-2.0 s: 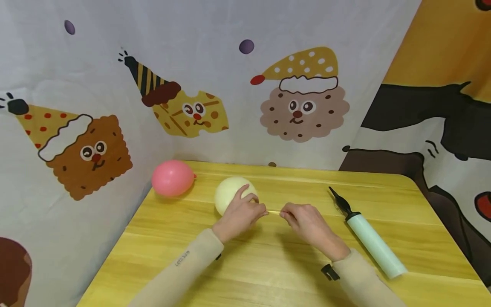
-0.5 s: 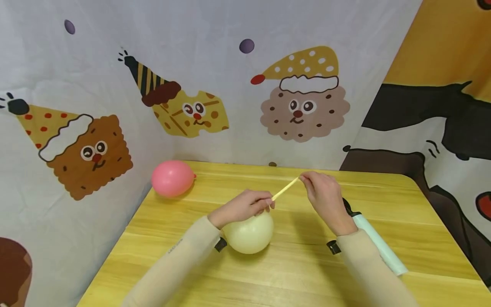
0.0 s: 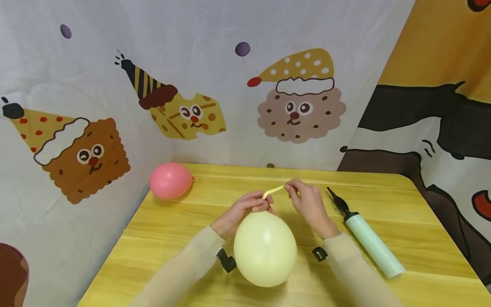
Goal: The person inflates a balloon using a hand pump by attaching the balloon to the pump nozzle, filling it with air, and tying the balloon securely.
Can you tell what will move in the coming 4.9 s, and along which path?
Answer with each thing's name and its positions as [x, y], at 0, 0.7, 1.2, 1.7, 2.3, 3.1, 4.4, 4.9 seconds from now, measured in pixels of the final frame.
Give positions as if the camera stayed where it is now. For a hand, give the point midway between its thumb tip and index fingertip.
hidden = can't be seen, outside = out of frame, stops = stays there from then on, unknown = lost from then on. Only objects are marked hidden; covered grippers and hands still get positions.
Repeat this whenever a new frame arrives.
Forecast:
pale yellow balloon: [265, 249] [263, 251] [269, 243] [263, 240] [251, 219] [254, 218] [255, 250] [257, 251]
left hand: [270, 200] [268, 196] [267, 193] [272, 196] [275, 203] [275, 207] [266, 211] [268, 211]
right hand: [288, 187] [284, 194] [282, 203] [276, 213] [275, 217] [278, 210] [267, 211] [269, 210]

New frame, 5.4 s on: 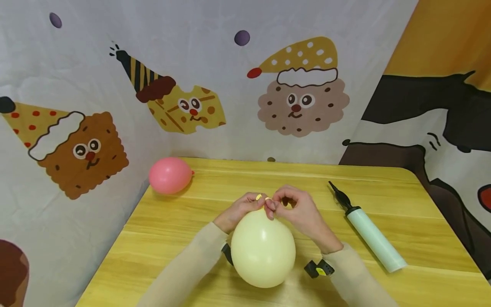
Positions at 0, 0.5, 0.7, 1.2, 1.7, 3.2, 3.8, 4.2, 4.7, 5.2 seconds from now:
pale yellow balloon: [263, 249] [257, 253] [261, 249] [269, 244] [273, 235] [273, 240] [271, 237] [273, 232] [273, 227] [268, 221]
left hand: [269, 205] [270, 210] [272, 209] [274, 198] [274, 196] [274, 204] [271, 205] [270, 202] [270, 198] [264, 192]
right hand: [272, 206] [282, 212] [282, 211] [278, 204] [283, 194] [279, 198] stops

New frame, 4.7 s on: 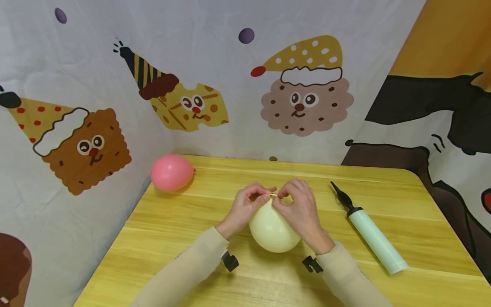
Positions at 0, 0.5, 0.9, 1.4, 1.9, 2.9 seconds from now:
pale yellow balloon: [275, 226] [269, 220] [270, 223] [274, 228] [268, 215] [266, 202]
left hand: [272, 197] [266, 191] [271, 195] [269, 195] [254, 189] [255, 197]

